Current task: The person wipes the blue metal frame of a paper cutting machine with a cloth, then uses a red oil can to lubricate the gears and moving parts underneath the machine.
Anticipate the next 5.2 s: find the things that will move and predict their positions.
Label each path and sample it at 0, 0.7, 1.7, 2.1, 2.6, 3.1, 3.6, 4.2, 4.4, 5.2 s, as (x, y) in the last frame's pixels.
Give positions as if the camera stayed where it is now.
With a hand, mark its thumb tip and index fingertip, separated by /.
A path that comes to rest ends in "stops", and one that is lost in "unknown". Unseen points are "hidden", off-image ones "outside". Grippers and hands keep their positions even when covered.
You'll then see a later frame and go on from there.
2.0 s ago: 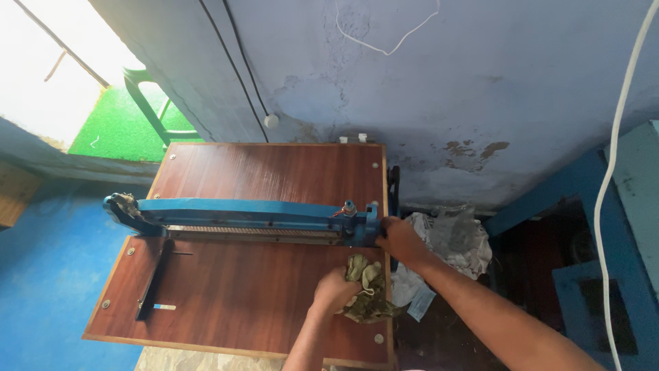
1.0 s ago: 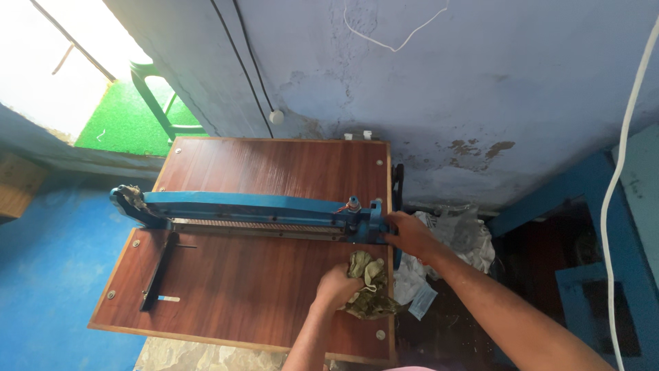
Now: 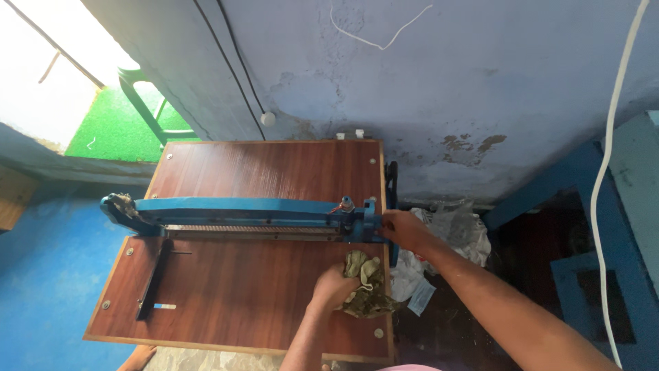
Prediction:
olive green cloth: (366, 284) (365, 287) (364, 286) (367, 287) (368, 290) (369, 288) (363, 279) (418, 290) (433, 307) hidden
left hand: (358, 280)/(353, 270) (358, 283)/(351, 271) (357, 279)/(353, 271) (359, 279)/(355, 274) (360, 281)/(356, 273) (360, 282)/(359, 274) (353, 272)/(349, 259) (408, 314)/(408, 299) outside outside
right hand: (381, 233)/(383, 226) (384, 240)/(380, 225) (380, 240)/(381, 233) (377, 241)/(382, 234) (379, 241)/(382, 234) (380, 243)/(382, 229) (385, 249)/(390, 238) (493, 329)/(487, 323) (545, 366)/(533, 358) outside

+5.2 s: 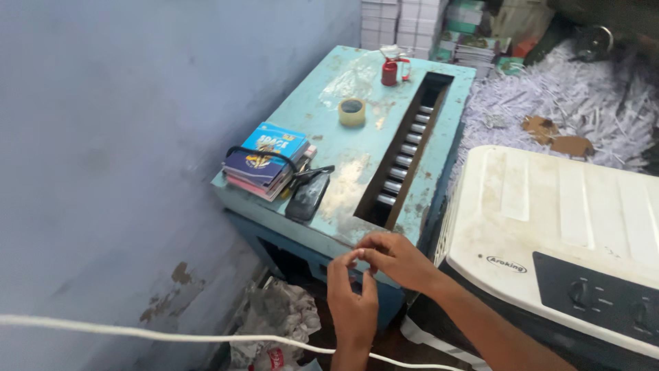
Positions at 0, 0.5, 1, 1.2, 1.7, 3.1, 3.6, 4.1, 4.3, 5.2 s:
red oil can: (390, 72) (390, 72) (390, 72) (390, 72) (390, 72) (417, 87) (405, 99) (384, 108) (374, 120) (309, 221)
left hand: (369, 274)/(357, 253) (386, 233)/(376, 215) (386, 201)/(381, 188) (385, 196)/(381, 185) (384, 197)/(378, 184) (386, 235)/(382, 228) (384, 195)/(378, 188) (382, 168)/(379, 167) (374, 167)/(376, 166) (320, 249)/(320, 245)
right hand: (361, 252)/(356, 256) (392, 200)/(393, 201) (404, 162)/(404, 161) (410, 143)/(410, 141) (422, 100)/(428, 87) (419, 89)/(421, 95) (432, 81)/(418, 103) (420, 86)/(408, 116) (414, 97)/(402, 132) (355, 185)/(358, 232)

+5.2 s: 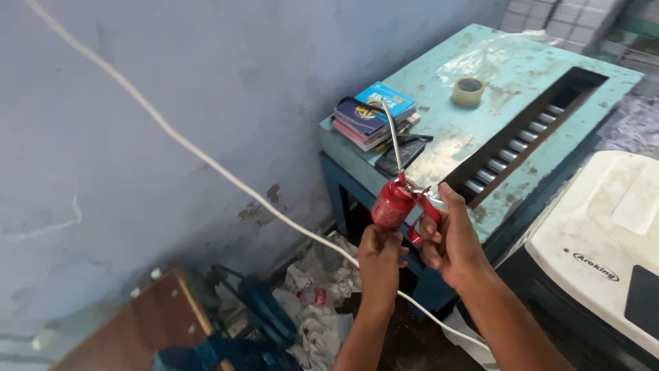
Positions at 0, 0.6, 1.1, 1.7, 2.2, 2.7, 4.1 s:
red oil can: (393, 204) (309, 324) outside outside outside outside (307, 344)
left hand: (395, 233)/(395, 229) (322, 332)/(318, 323) outside outside outside outside outside
right hand: (450, 184)/(438, 228) (368, 269)/(376, 315) (311, 310)/(331, 348) (305, 325)/(330, 357) (297, 341)/(328, 370) (301, 337)/(331, 360) (297, 340)/(316, 339)

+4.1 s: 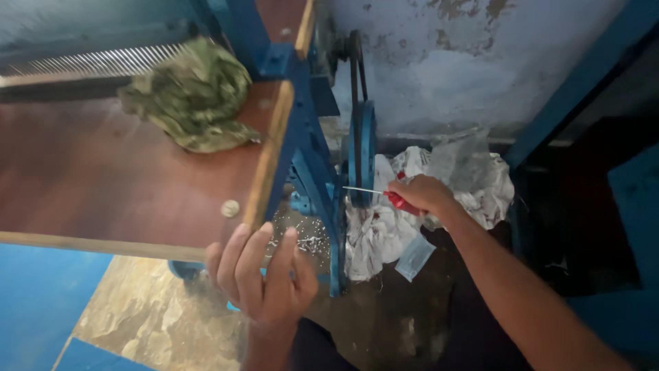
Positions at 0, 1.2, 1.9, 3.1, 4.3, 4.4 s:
red oil can: (404, 200) (394, 212) (386, 199) (386, 202) (369, 283) (365, 283)
left hand: (293, 248)/(296, 239) (332, 241)/(309, 213) (330, 243)/(309, 214) (327, 243)/(307, 212) (366, 282)/(379, 297) (360, 288)/(373, 303)
right hand: (391, 190)/(411, 211) (370, 190)/(394, 206) (364, 184)/(374, 194) (357, 187)/(383, 196) (378, 275)/(376, 298) (373, 285)/(366, 300)

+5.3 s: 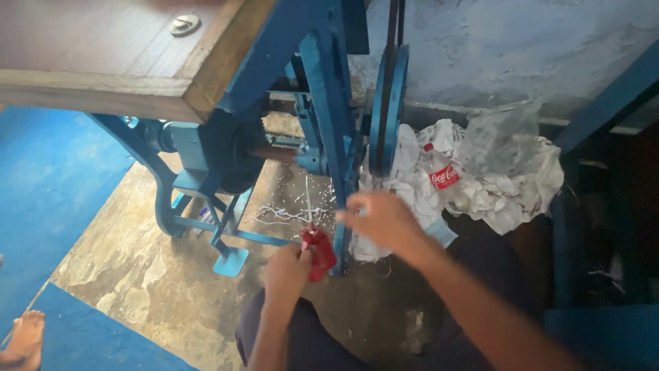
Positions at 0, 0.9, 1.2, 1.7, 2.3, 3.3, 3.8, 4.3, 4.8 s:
red oil can: (317, 253) (286, 225) (288, 222) (285, 219) (287, 218) (281, 216) (283, 217) (273, 221) (266, 212)
left hand: (309, 249)/(302, 257) (280, 218)/(282, 229) (284, 213)/(284, 224) (281, 185)/(278, 218) (280, 195)/(278, 214) (275, 180)/(277, 208) (282, 186)/(289, 207) (270, 195)/(279, 213) (266, 187)/(272, 207)
right hand: (339, 219)/(350, 210) (313, 125)/(329, 107) (315, 125)/(332, 108) (314, 124)/(331, 102) (315, 124)/(330, 104) (315, 124)/(334, 102) (308, 117)/(332, 92) (306, 111)/(335, 95) (308, 113)/(338, 97)

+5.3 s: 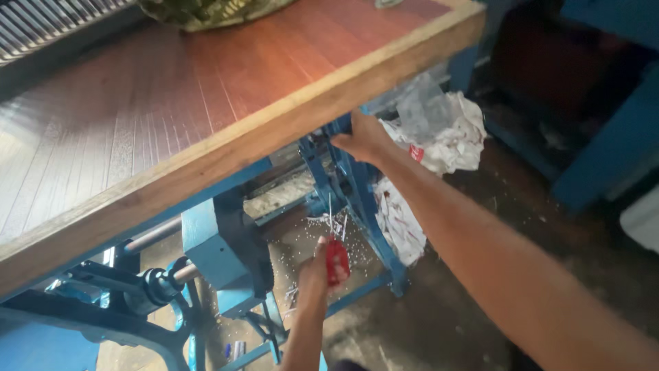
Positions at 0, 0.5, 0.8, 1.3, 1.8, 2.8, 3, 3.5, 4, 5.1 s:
red oil can: (336, 261) (341, 257) (340, 257) (332, 261) (304, 290) (242, 336) (241, 333) (226, 314) (225, 312) (218, 283)
left hand: (322, 240)/(338, 258) (326, 239)/(342, 259) (325, 239)/(339, 260) (319, 241)/(331, 261) (290, 270)/(303, 293) (256, 353)/(265, 352) (254, 345)/(264, 347) (230, 336)/(229, 340) (219, 338)/(211, 349) (231, 313)/(233, 307)
right hand: (334, 137)/(341, 113) (331, 141)/(349, 106) (334, 144)/(354, 109) (336, 141)/(351, 108) (338, 147)/(353, 135) (254, 352)/(263, 352) (255, 342)/(260, 340) (260, 301)/(259, 306) (238, 262)/(253, 290) (204, 235)/(241, 260)

